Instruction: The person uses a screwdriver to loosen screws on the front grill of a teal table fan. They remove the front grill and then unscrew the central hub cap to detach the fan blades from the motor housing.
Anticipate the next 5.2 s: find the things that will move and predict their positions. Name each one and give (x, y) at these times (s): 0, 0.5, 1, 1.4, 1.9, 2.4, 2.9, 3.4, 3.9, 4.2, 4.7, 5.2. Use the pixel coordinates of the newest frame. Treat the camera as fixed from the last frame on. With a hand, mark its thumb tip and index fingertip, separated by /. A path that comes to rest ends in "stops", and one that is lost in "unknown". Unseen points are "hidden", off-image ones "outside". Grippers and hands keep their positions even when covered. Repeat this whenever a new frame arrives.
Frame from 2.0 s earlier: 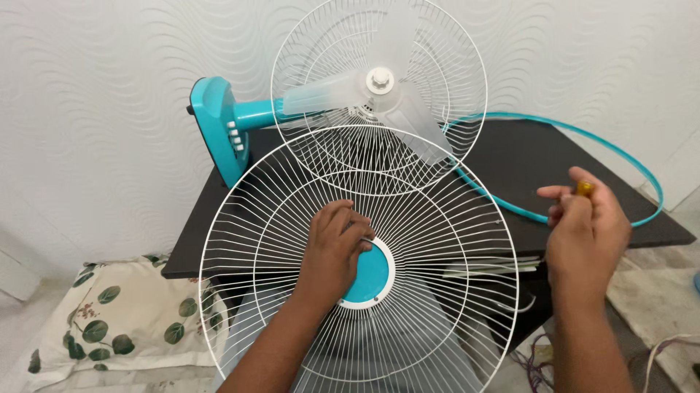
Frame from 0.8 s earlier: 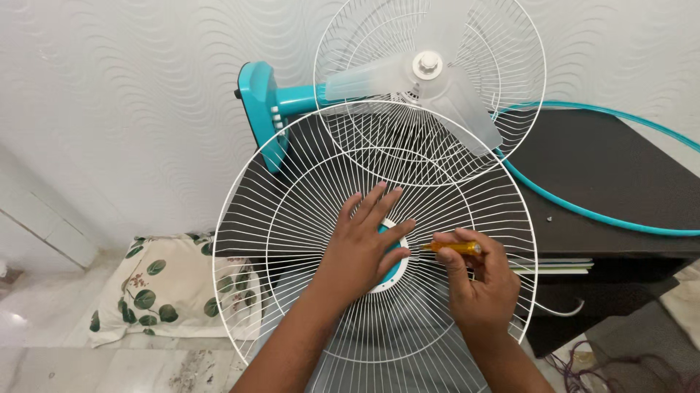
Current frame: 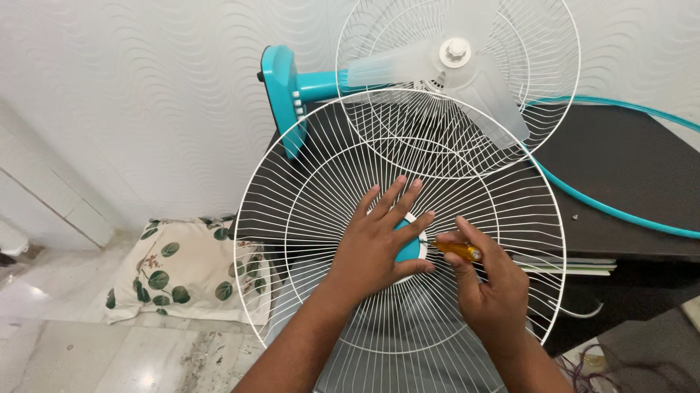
white wire front grill with teal center: (396, 247) (395, 248) (395, 248) (409, 244) (410, 243) (407, 249) stops
amber-handled screwdriver: (453, 248) (445, 240) (435, 238) (443, 223) (441, 223) (439, 221) (443, 222) (445, 219) (494, 208) (464, 240) (451, 237) (448, 240)
small metal screw: (422, 240) (422, 242) (421, 242) (423, 238) (425, 232) (428, 225) (430, 227) (430, 228) (431, 228) (433, 230) hidden hidden
left hand: (434, 275)/(434, 214) (434, 274)/(435, 214) (434, 274)/(436, 214) (449, 257)/(436, 201) (443, 245)/(425, 203) (426, 234)/(427, 214) (425, 237)/(428, 228) (425, 235)/(427, 228) (425, 236)/(427, 229) (425, 237)/(426, 228) (426, 227)/(427, 223) (421, 217)/(423, 214)
right hand: (448, 253)/(457, 220) (435, 241)/(445, 214) (434, 244)/(430, 217) (446, 228)/(449, 205) (431, 224)/(434, 205) (433, 232)/(442, 205) (437, 227)/(446, 208) (437, 227)/(444, 203) (493, 203)/(489, 190) (437, 236)/(445, 229) (426, 236)/(436, 225) (427, 240)/(436, 230)

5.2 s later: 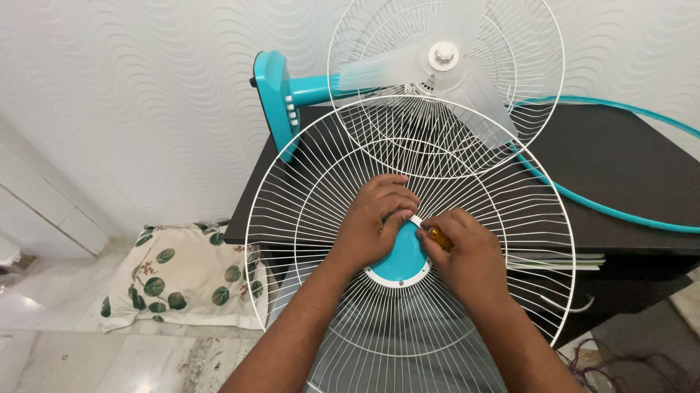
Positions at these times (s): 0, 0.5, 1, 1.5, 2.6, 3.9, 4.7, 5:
white wire front grill with teal center: (398, 251) (399, 248) (401, 253) (404, 251) (406, 230) (400, 248) stops
amber-handled screwdriver: (439, 237) (519, 220) (622, 215) (602, 206) (515, 216) (456, 226) (454, 227) (452, 217)
small metal screw: (400, 284) (400, 284) (400, 284) (400, 284) (400, 284) (400, 284) (421, 219) (421, 219)
left hand: (411, 215)/(413, 212) (415, 222)/(412, 214) (421, 226)/(418, 217) (423, 225)/(420, 214) (400, 206)/(395, 182) (428, 247)/(423, 208) (431, 237)/(419, 197) (430, 238)/(419, 197)
right hand: (419, 237)/(427, 228) (486, 203)/(491, 195) (587, 213)/(594, 206) (580, 211)/(584, 205) (505, 205)/(507, 185) (452, 227)/(463, 221) (441, 225)/(456, 220) (435, 221)/(458, 218)

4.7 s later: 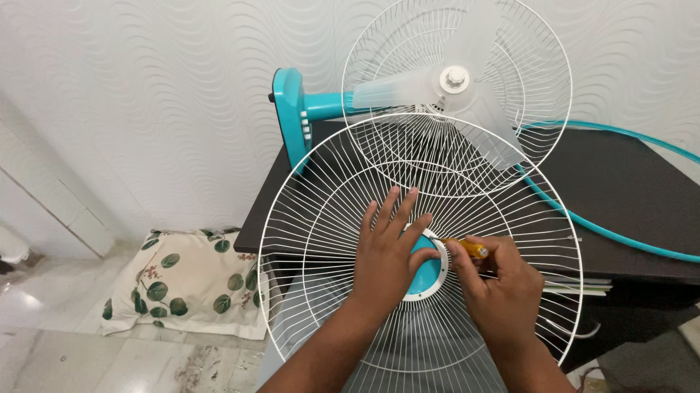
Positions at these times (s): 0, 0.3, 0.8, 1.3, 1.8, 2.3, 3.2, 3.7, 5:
amber-handled screwdriver: (465, 248) (464, 238) (465, 235) (450, 235) (456, 233) (463, 231) (449, 231) (453, 230) (439, 231)
right hand: (452, 245)/(467, 240) (447, 241)/(469, 238) (448, 238)/(472, 238) (433, 243)/(445, 226) (442, 238)/(454, 221) (445, 234)/(463, 211) (433, 232)/(447, 207) (435, 234)/(451, 209) (442, 242)/(422, 205)

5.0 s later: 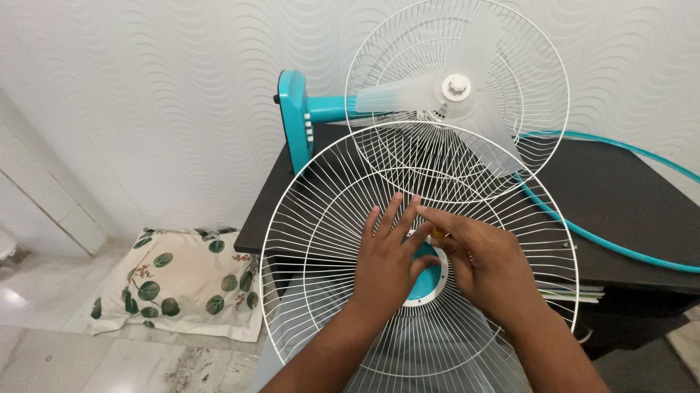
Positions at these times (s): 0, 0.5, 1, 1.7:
left hand: (435, 263)/(432, 223) (429, 251)/(437, 222) (430, 250)/(435, 242) (427, 248)/(425, 235)
right hand: (441, 246)/(422, 208) (438, 237)/(445, 216) (443, 241)/(454, 220) (434, 250)/(453, 230)

